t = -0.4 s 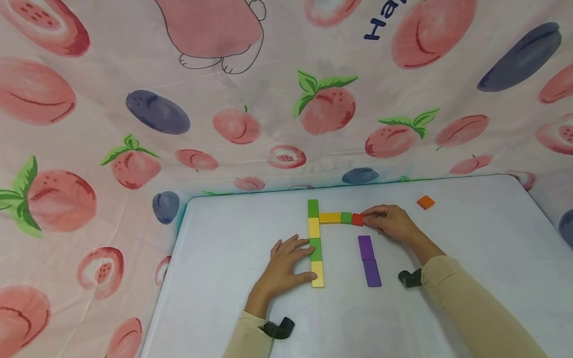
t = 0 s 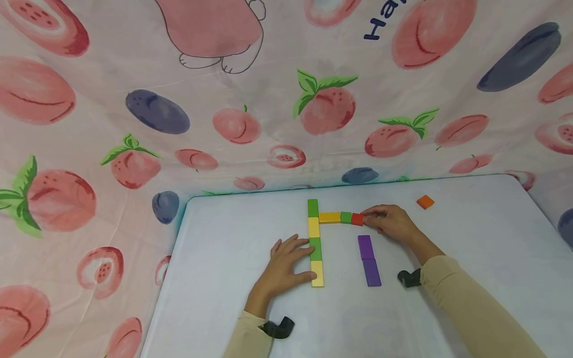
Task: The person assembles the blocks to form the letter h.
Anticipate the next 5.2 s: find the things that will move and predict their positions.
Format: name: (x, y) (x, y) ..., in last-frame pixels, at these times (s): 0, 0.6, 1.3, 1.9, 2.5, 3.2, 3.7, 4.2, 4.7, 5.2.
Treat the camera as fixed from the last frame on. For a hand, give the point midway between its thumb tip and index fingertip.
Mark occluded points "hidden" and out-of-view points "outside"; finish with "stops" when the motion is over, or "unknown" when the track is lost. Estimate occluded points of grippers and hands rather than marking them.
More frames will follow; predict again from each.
small orange block: (425, 202) (425, 202) (425, 202) (425, 202) (424, 200) (420, 205) (391, 219) (368, 228) (360, 230) (360, 230)
right hand: (365, 218) (364, 218) (369, 212) (423, 192) (424, 198) (414, 201) (392, 216) (372, 225) (366, 227) (367, 228)

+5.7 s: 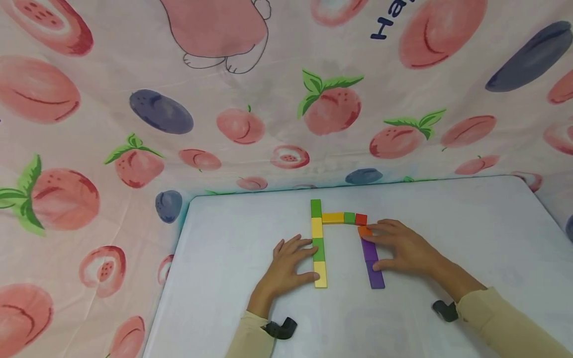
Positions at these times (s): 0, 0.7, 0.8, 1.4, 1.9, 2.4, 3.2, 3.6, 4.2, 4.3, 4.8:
right hand: (367, 250) (369, 255) (369, 256) (371, 256) (373, 256) (373, 256) (377, 264) (377, 265) (378, 237) (378, 231) (376, 229)

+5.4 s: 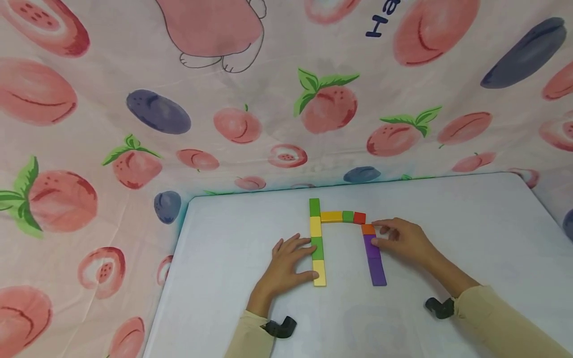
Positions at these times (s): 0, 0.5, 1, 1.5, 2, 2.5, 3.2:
right hand: (374, 234) (372, 255) stops

